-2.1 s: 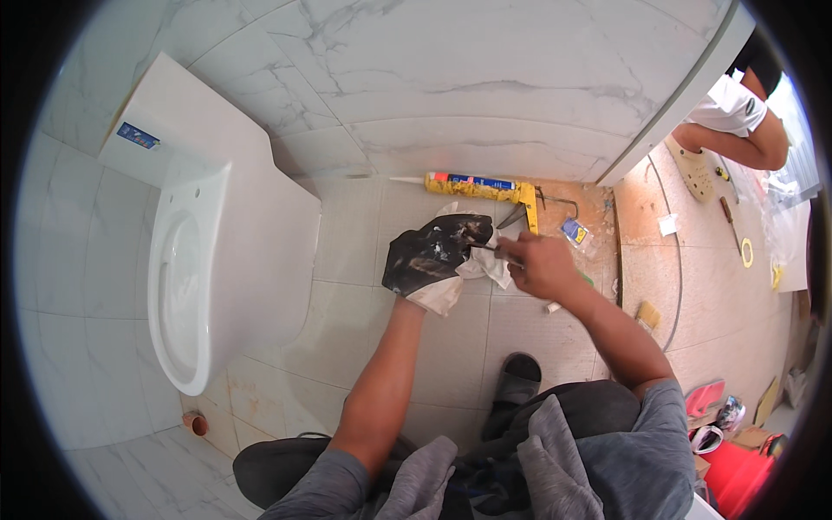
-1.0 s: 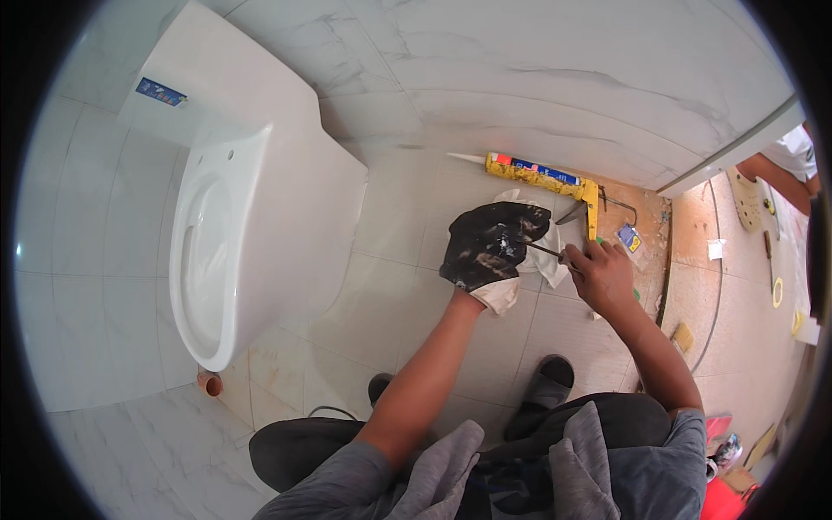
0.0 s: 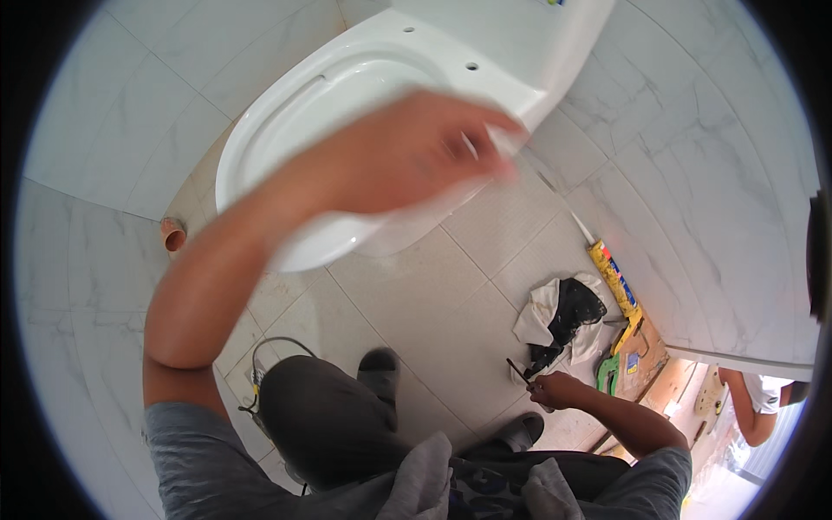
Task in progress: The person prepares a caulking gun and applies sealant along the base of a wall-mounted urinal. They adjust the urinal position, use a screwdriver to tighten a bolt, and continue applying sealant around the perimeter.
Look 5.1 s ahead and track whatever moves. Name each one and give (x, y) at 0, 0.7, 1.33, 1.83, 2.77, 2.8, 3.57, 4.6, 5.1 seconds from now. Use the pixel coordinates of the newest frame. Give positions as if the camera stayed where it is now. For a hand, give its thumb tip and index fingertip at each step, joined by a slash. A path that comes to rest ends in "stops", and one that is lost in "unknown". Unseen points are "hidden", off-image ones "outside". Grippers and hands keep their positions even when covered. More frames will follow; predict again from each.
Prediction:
yellow caulking gun with sealant tube: (619, 287) (619, 287) (619, 287) (619, 287) (604, 282) (604, 283) (634, 292) (524, 255) (525, 252)
dark-handled screwdriver: (528, 382) (495, 383) stops
left hand: (482, 170)/(502, 143) (275, 85)/(265, 103) (250, 94)/(253, 114) (252, 94)/(244, 114) (365, 120)/(366, 109) (389, 149)/(394, 132) (540, 281)/(513, 277) (517, 192)/(517, 204) (517, 190)/(515, 200)
right hand: (530, 398)/(532, 390) (576, 132)/(585, 127) outside outside (615, 320)/(609, 333) (614, 317)/(608, 330) (655, 336)/(637, 339) (520, 294)/(516, 288) (521, 287)/(512, 285)

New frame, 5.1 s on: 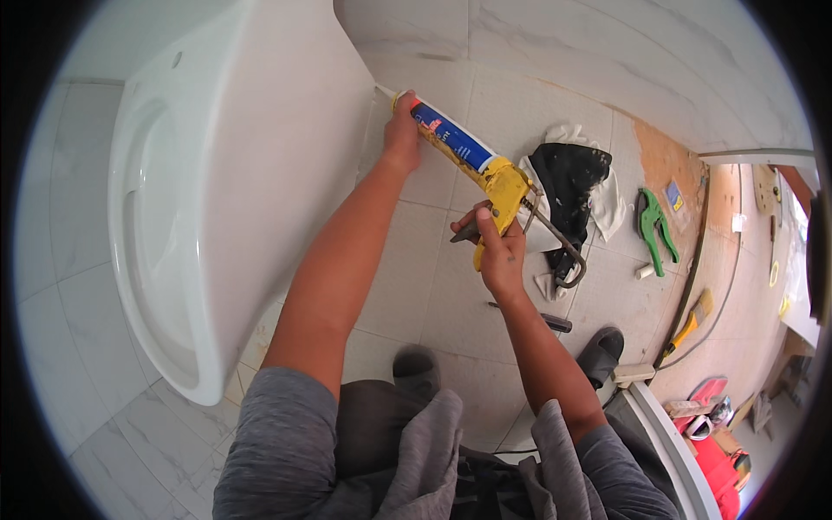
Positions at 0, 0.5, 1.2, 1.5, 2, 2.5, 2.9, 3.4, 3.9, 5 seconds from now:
yellow caulking gun with sealant tube: (469, 152) (468, 155) (462, 160) (456, 164) (450, 171) (458, 182) (520, 220) (448, 249) (435, 245) (431, 255)
left hand: (409, 95)/(417, 106) (406, 94)/(415, 106) (405, 95)/(418, 108) (401, 101)/(415, 112) (398, 104)/(413, 114) (403, 117)/(419, 132) (442, 155)/(452, 173) (392, 176)/(403, 181) (382, 175)/(394, 181) (380, 179)/(391, 186)
right hand: (484, 207)/(475, 208) (485, 203)/(476, 220) (480, 211)/(467, 233) (476, 217)/(463, 238) (468, 226)/(460, 242) (476, 242)/(466, 256) (550, 283)/(525, 275) (463, 321)/(453, 308) (452, 317)/(443, 308) (441, 320)/(434, 329)

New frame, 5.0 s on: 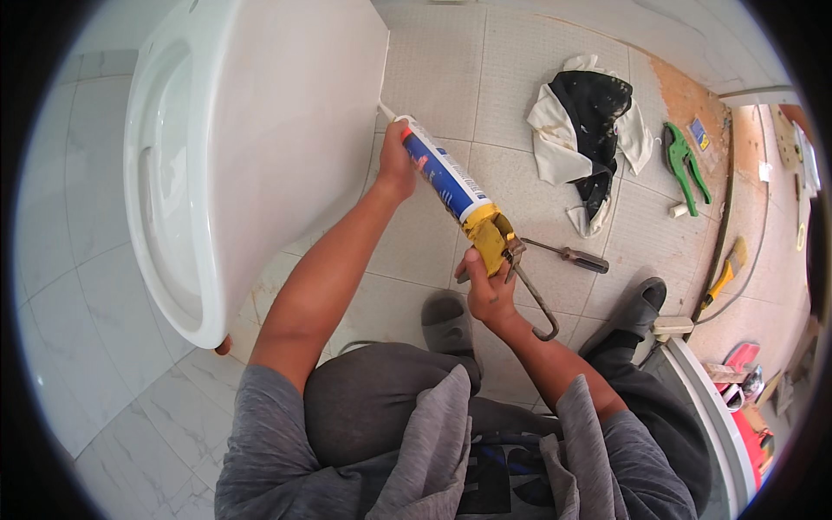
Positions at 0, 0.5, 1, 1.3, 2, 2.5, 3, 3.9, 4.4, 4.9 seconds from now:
yellow caulking gun with sealant tube: (458, 191) (455, 212) (444, 227) (442, 230) (435, 244) (436, 251) (434, 260) (445, 270) (619, 153) (524, 209)
left hand: (401, 120)/(413, 127) (398, 135)/(411, 142) (394, 151)/(406, 153) (395, 156)/(406, 157) (399, 180)/(399, 167) (387, 170)/(400, 177) (388, 176)/(403, 185) (390, 192)/(404, 201) (484, 151)/(525, 164) (395, 210)/(452, 225)
right hand: (469, 251)/(462, 262) (457, 273)/(457, 275) (439, 290)/(446, 290) (439, 293)/(446, 293) (434, 309)/(442, 303) (434, 313)/(440, 302) (434, 318)/(437, 307) (449, 326)/(450, 319) (798, 181)/(680, 180) (624, 291)/(591, 233)

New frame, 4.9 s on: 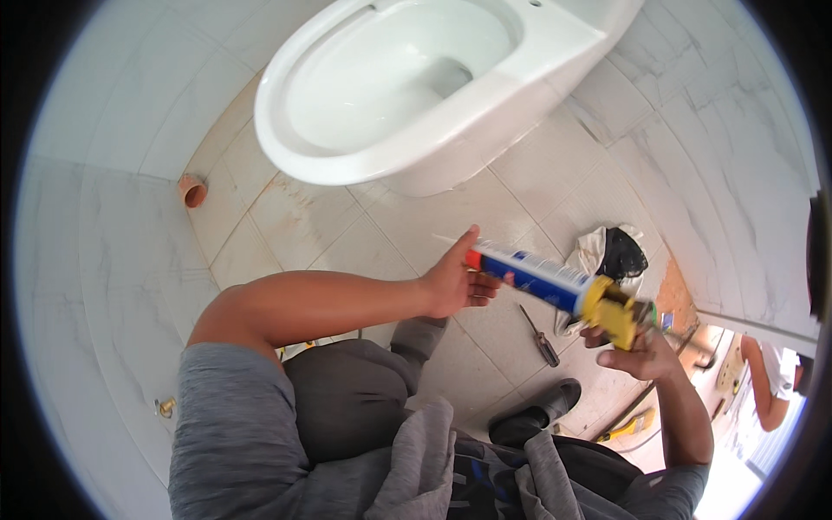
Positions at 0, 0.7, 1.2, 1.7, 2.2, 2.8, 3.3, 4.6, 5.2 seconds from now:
yellow caulking gun with sealant tube: (562, 289) (441, 300) (429, 361) (498, 491) (651, 450) hidden hidden (348, 97) (353, 96)
left hand: (472, 230)/(497, 268) (387, 222)/(404, 238) (412, 297)/(432, 322) (384, 498)/(385, 475) (262, 472)/(287, 463) (78, 276)/(91, 281) (80, 162)/(89, 158) (407, 74)/(402, 93) (409, 80)/(402, 96)
right hand: (595, 364)/(594, 323) (522, 327)/(492, 315) (524, 457)/(511, 394) outside outside unknown

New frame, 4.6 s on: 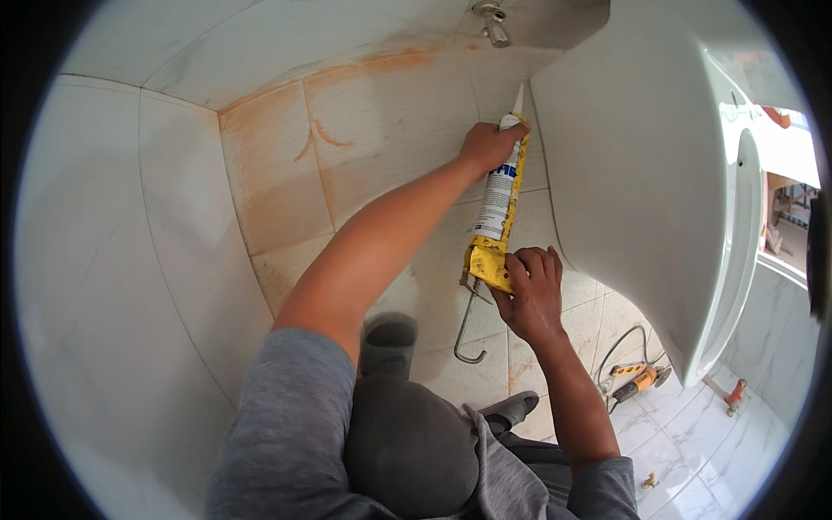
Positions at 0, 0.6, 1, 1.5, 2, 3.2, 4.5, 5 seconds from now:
yellow caulking gun with sealant tube: (497, 211) (490, 203) (483, 200) (482, 197) (483, 195) (485, 197) (490, 206) (490, 207)
right hand: (495, 286)/(505, 256) (477, 276)/(495, 251) (468, 270)/(488, 258) (477, 269)/(490, 262) (480, 270)/(491, 262) (487, 270)/(496, 267) (501, 281)/(504, 278) (503, 282)/(506, 276)

